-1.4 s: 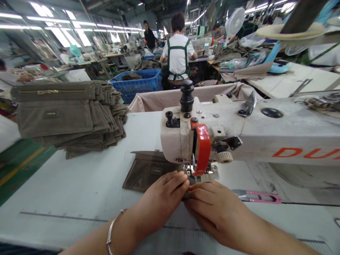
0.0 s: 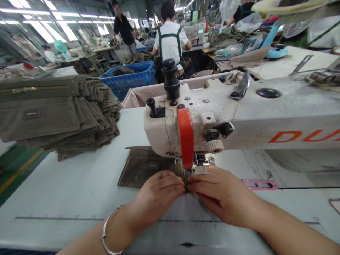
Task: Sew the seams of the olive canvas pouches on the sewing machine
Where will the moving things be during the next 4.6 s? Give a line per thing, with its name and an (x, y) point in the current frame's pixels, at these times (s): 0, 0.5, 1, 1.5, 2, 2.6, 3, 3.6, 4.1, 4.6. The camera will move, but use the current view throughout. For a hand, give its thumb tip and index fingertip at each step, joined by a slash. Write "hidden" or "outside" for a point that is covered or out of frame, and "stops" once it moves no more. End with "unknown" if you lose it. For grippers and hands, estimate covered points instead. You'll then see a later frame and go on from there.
olive canvas zipper pouch: (152, 168) (152, 166) (150, 156) (151, 147) (149, 150) (152, 195) (163, 208) (157, 198) (161, 198) (162, 193)
left hand: (182, 193)/(189, 193) (181, 191)/(187, 192) (178, 177)/(184, 178) (177, 162)/(181, 162) (175, 163)/(181, 164) (165, 169)/(169, 163) (148, 196)/(154, 189) (153, 253)/(164, 216) (176, 242)/(182, 226) (178, 239)/(188, 222)
right hand: (201, 195)/(186, 195) (200, 192)/(184, 191) (197, 186)/(182, 178) (194, 181)/(184, 173) (194, 181)/(184, 173) (194, 181)/(183, 174) (197, 190)/(183, 182) (195, 236)/(178, 231) (189, 252)/(185, 250) (195, 243)/(188, 246)

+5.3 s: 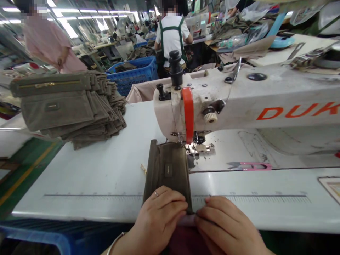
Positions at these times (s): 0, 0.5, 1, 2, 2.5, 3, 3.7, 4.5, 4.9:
olive canvas zipper pouch: (168, 174) (167, 173) (166, 166) (162, 139) (160, 131) (159, 132) (160, 169) (157, 159) (157, 148)
left hand: (183, 208)/(192, 207) (183, 214)/(192, 214) (184, 202)/(190, 203) (183, 159)/(186, 159) (181, 147)/(184, 148) (180, 147)/(183, 147) (186, 184)/(188, 160) (186, 179)/(188, 165) (184, 169)/(186, 158)

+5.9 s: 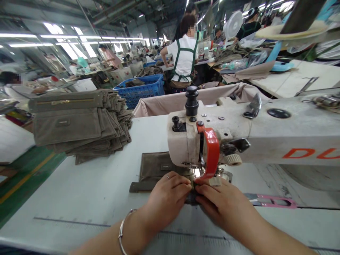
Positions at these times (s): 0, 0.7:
olive canvas zipper pouch: (161, 170) (160, 162)
left hand: (189, 192)/(194, 190) (188, 175)/(192, 177)
right hand: (201, 194)/(197, 195) (203, 181)/(196, 180)

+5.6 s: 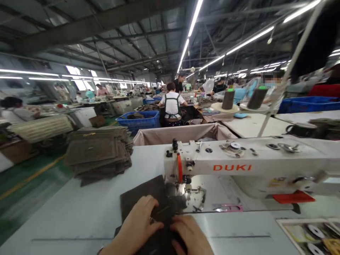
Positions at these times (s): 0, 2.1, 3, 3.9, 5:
olive canvas zipper pouch: (149, 209) (155, 201) (155, 200) (157, 199) (157, 190)
right hand: (176, 243)/(169, 230) (181, 212)/(177, 213) (180, 218)/(175, 215) (190, 209)/(186, 209) (186, 219)/(176, 214)

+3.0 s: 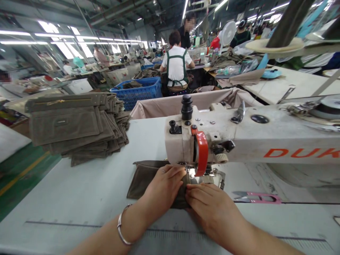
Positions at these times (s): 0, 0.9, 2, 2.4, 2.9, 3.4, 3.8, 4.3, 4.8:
olive canvas zipper pouch: (158, 183) (160, 183) (159, 173) (161, 173) (162, 173) (161, 172) stops
left hand: (182, 180)/(189, 175) (179, 200)/(190, 192) (185, 189)/(193, 183) (184, 197)/(191, 194) (187, 196)/(192, 198) (184, 194)/(189, 197) (175, 192)/(189, 185) (184, 189)/(188, 189) (185, 192)/(185, 193)
right hand: (190, 206)/(183, 201) (204, 197)/(198, 196) (199, 209)/(185, 203) (205, 205)/(193, 201) (207, 203)/(195, 204) (209, 196)/(201, 198) (218, 180)/(211, 172) (202, 194)/(190, 191) (195, 196)/(189, 193)

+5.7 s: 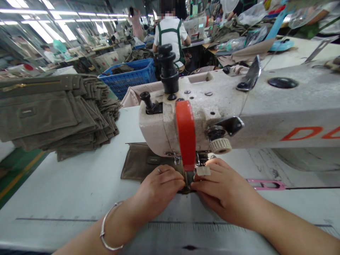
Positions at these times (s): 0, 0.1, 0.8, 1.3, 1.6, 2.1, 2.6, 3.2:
olive canvas zipper pouch: (152, 163) (152, 163) (150, 151) (150, 145) (145, 176) (163, 206) (157, 208) (161, 202)
left hand: (180, 185)/(188, 188) (180, 185)/(188, 188) (177, 171)/(185, 172) (175, 160)/(182, 161) (179, 174)/(184, 169) (162, 181)/(163, 164) unknown
right hand: (200, 190)/(189, 190) (200, 189)/(189, 188) (197, 181)/(183, 171) (195, 180)/(185, 170) (196, 180)/(185, 172) (198, 183)/(186, 177) (188, 198)/(188, 185) outside

